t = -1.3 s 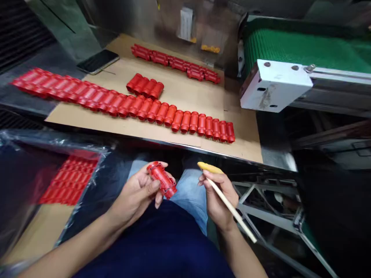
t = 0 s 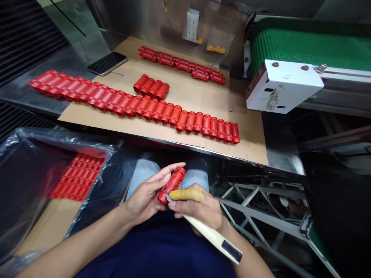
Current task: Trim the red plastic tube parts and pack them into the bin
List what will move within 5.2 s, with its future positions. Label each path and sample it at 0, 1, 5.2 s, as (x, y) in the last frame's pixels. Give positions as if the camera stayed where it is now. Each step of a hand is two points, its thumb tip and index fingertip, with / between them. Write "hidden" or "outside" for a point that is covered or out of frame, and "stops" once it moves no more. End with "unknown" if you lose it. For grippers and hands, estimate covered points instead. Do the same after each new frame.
cream-handled trimming knife: (210, 232) (211, 230) (216, 181)
right hand: (176, 211)/(169, 203) (177, 211)/(171, 206) (204, 172)/(189, 163)

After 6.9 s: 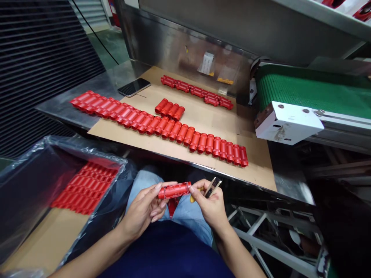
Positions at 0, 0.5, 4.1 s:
cream-handled trimming knife: (212, 188) (234, 190) (217, 210)
red plastic tube part: (174, 190) (183, 156) (177, 114)
left hand: (164, 183)/(176, 183) (181, 158)/(179, 160) (93, 219)/(95, 228)
right hand: (189, 185)/(191, 193) (210, 185)/(205, 177) (205, 205)/(198, 208)

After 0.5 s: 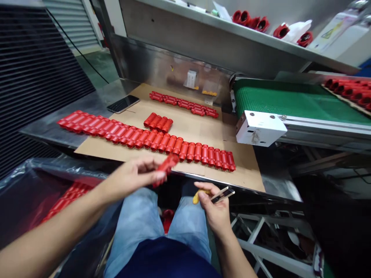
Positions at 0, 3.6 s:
cream-handled trimming knife: (220, 195) (208, 218)
red plastic tube part: (166, 168) (164, 128)
left hand: (168, 170)/(167, 171) (78, 247)/(80, 258)
right hand: (197, 192)/(193, 185) (196, 215)/(190, 218)

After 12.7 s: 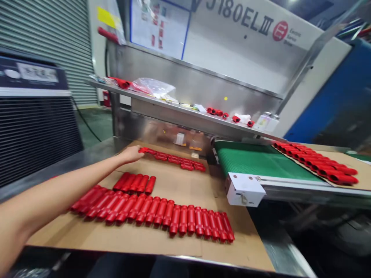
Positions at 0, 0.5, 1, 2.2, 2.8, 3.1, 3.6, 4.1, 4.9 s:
red plastic tube part: (144, 151) (137, 203) outside outside outside outside outside outside outside
left hand: (153, 151)/(150, 151) outside/(157, 258) outside outside outside outside outside outside outside

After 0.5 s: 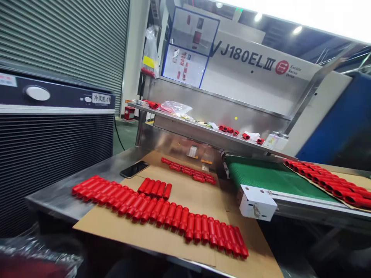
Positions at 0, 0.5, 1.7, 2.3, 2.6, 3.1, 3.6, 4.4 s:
red plastic tube part: (160, 202) outside outside outside outside outside outside outside
left hand: (173, 277)/(180, 251) outside outside outside outside outside outside outside

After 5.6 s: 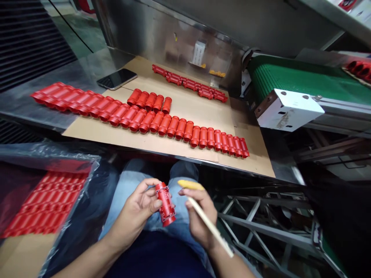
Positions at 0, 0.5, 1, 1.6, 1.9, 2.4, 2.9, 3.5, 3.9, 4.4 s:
cream-handled trimming knife: (209, 225) (200, 195) (201, 231) (201, 234) (203, 229) (205, 223) (196, 195) (205, 233) (206, 232) (204, 248)
red plastic tube part: (165, 204) (160, 195) (156, 193) (153, 194) (154, 195) (157, 193) (158, 195) (162, 199) stops
left hand: (163, 198)/(161, 186) (143, 198)/(166, 187) (162, 193)/(157, 185) (157, 195)/(154, 184) (157, 196)/(154, 185) (160, 192)/(155, 176) (165, 200)/(158, 178) (159, 194)/(157, 181) (158, 194)/(157, 180) (160, 191)/(160, 182)
right hand: (189, 201)/(185, 191) (175, 194)/(176, 204) (176, 215)/(172, 204) (175, 218)/(173, 205) (177, 215)/(176, 206) (179, 210)/(176, 205) (184, 190)/(181, 190) (182, 212)/(178, 204) (181, 217)/(176, 208) (184, 214)/(177, 208)

